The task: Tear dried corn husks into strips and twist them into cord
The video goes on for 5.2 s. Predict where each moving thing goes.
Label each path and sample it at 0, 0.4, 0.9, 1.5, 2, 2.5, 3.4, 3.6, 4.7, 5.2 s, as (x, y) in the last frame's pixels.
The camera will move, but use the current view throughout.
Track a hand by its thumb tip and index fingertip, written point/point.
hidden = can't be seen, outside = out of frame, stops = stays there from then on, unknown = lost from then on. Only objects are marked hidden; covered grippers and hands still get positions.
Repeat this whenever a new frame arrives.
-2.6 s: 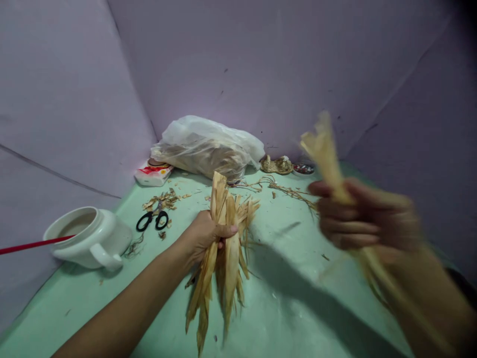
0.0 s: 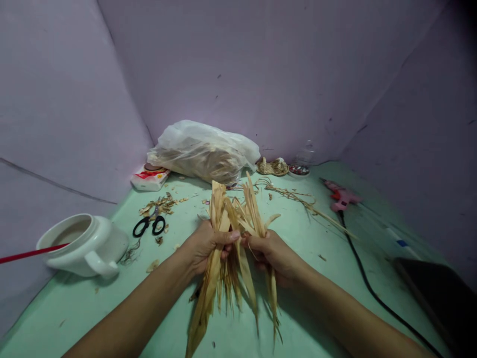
bunch of wide dried corn husks: (215, 254) (215, 254) (214, 254) (215, 258) (205, 255) (207, 253) (215, 257) (216, 259) (195, 240) (210, 253)
handful of torn corn husk strips: (261, 244) (263, 247) (261, 247) (259, 248) (316, 207) (337, 201) (261, 248) (260, 250) (305, 216) (263, 243)
left hand: (245, 237)/(239, 236) (248, 238)/(241, 235) (240, 242)/(238, 237) (241, 247)/(239, 240) (228, 239)/(225, 230) (228, 229)/(226, 233) (243, 240)/(239, 241) (244, 242)/(239, 243) (217, 218)/(213, 220) (241, 229)/(234, 230)
right hand: (238, 244)/(240, 247) (237, 243)/(239, 246) (237, 243)/(240, 245) (240, 248)/(240, 250) (310, 200)/(313, 200) (319, 191)/(320, 196) (237, 246)/(245, 245) (240, 248)/(244, 249) (294, 203)/(303, 205) (240, 234)/(251, 242)

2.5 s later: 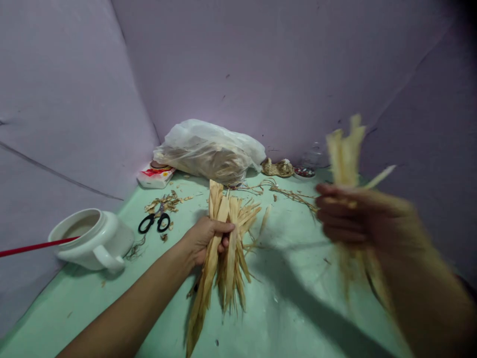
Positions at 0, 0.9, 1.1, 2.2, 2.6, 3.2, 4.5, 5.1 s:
bunch of wide dried corn husks: (212, 252) (221, 256) (222, 258) (203, 238) (217, 252) (165, 219) (174, 197) (174, 197)
handful of torn corn husk strips: (350, 204) (267, 248) (266, 251) (313, 218) (270, 244) (278, 228) (262, 242) (262, 242)
left hand: (234, 229)/(232, 232) (249, 240)/(245, 241) (250, 241)/(245, 243) (225, 217)/(220, 219) (248, 228)/(241, 229) (197, 212)/(195, 211) (184, 195)/(190, 194) (185, 193)/(188, 196)
right hand: (331, 194)/(331, 198) (243, 245)/(251, 245) (246, 247)/(250, 248) (302, 205)/(311, 207) (247, 234)/(257, 243) (255, 226)/(271, 229) (271, 221)/(268, 230) (280, 213)/(291, 233)

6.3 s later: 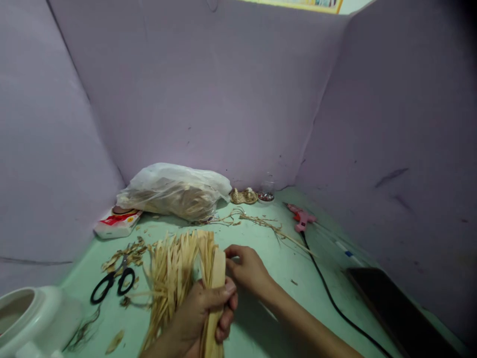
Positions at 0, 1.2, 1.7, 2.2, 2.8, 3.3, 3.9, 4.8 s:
bunch of wide dried corn husks: (213, 303) (222, 305) (220, 284) (220, 295) (222, 305) (223, 307) (220, 309) (223, 311)
left hand: (234, 281)/(232, 303) (238, 271)/(241, 298) (230, 266)/(237, 297) (233, 270)/(238, 288) (234, 278)/(230, 277) (231, 275)/(228, 266) (225, 275)/(225, 265) (229, 272)/(224, 264)
right hand: (226, 261)/(221, 261) (229, 262)/(232, 271) (227, 260)/(231, 272) (230, 262)/(231, 271) (231, 261)/(236, 271) (228, 272)/(229, 264) (231, 276)/(232, 272) (229, 278)/(229, 274)

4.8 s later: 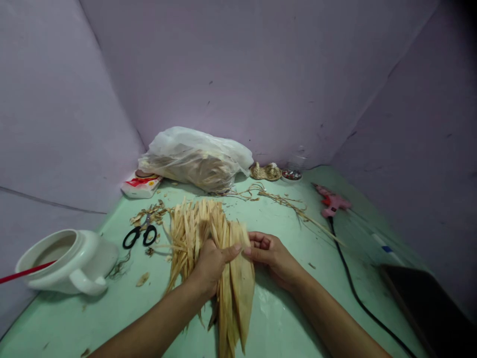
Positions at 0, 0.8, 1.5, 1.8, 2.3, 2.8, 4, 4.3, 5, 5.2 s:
left hand: (244, 245)/(238, 236) (246, 248)/(241, 237) (252, 255)/(249, 239) (252, 254)/(247, 240) (249, 250)/(243, 236) (247, 250)/(242, 237) (247, 249)/(241, 238) (243, 247)/(235, 234) (244, 242)/(236, 235) (245, 245)/(239, 239)
right hand: (244, 252)/(244, 246) (244, 253)/(247, 246) (249, 240)/(254, 235) (253, 232)/(254, 237) (264, 225)/(263, 227) (244, 251)/(250, 254) (250, 254)/(253, 255) (272, 234)/(273, 237) (250, 256)/(247, 252) (246, 252)/(248, 255)

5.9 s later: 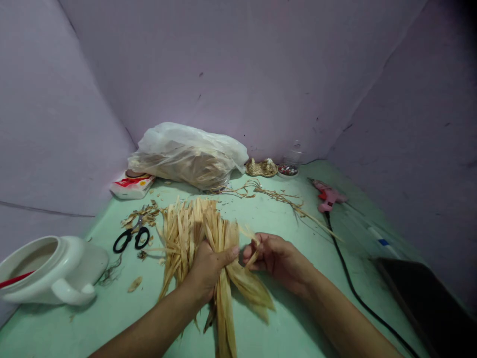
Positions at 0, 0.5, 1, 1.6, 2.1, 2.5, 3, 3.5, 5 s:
handful of torn corn husk strips: (256, 253) (275, 247) (257, 259) (257, 261) (293, 242) (264, 258) (259, 261) stops
right hand: (257, 250)/(257, 250) (270, 243)/(271, 238) (237, 255)/(252, 257) (238, 259)/(250, 260) (289, 220)/(286, 221) (236, 250)/(245, 254) (234, 256)/(248, 262) (239, 257)/(248, 263) (240, 257)/(251, 260)

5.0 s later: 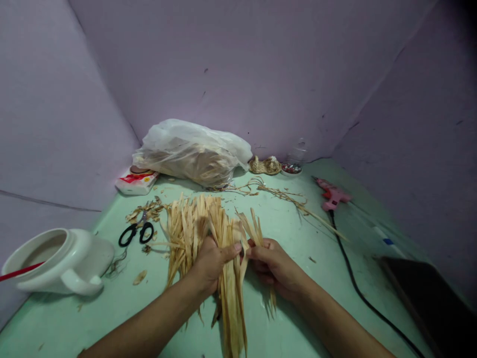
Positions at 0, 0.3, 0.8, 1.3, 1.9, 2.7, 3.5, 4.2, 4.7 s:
handful of torn corn husk strips: (262, 255) (269, 247) (315, 225) (280, 242) (269, 254) (262, 257) (269, 254) (267, 257) (266, 257)
left hand: (247, 246)/(241, 234) (245, 243)/(238, 247) (248, 251)/(235, 250) (247, 249)/(238, 250) (244, 246)/(239, 246) (246, 249)/(238, 252) (251, 250)/(244, 241) (251, 250)/(247, 235) (245, 243)/(240, 233)
right hand: (244, 253)/(254, 256) (256, 244)/(267, 249) (314, 215)/(318, 223) (274, 246)/(283, 245) (248, 246)/(255, 254) (248, 243)/(245, 249) (251, 240)/(262, 246) (244, 250)/(257, 255) (244, 249)/(255, 256)

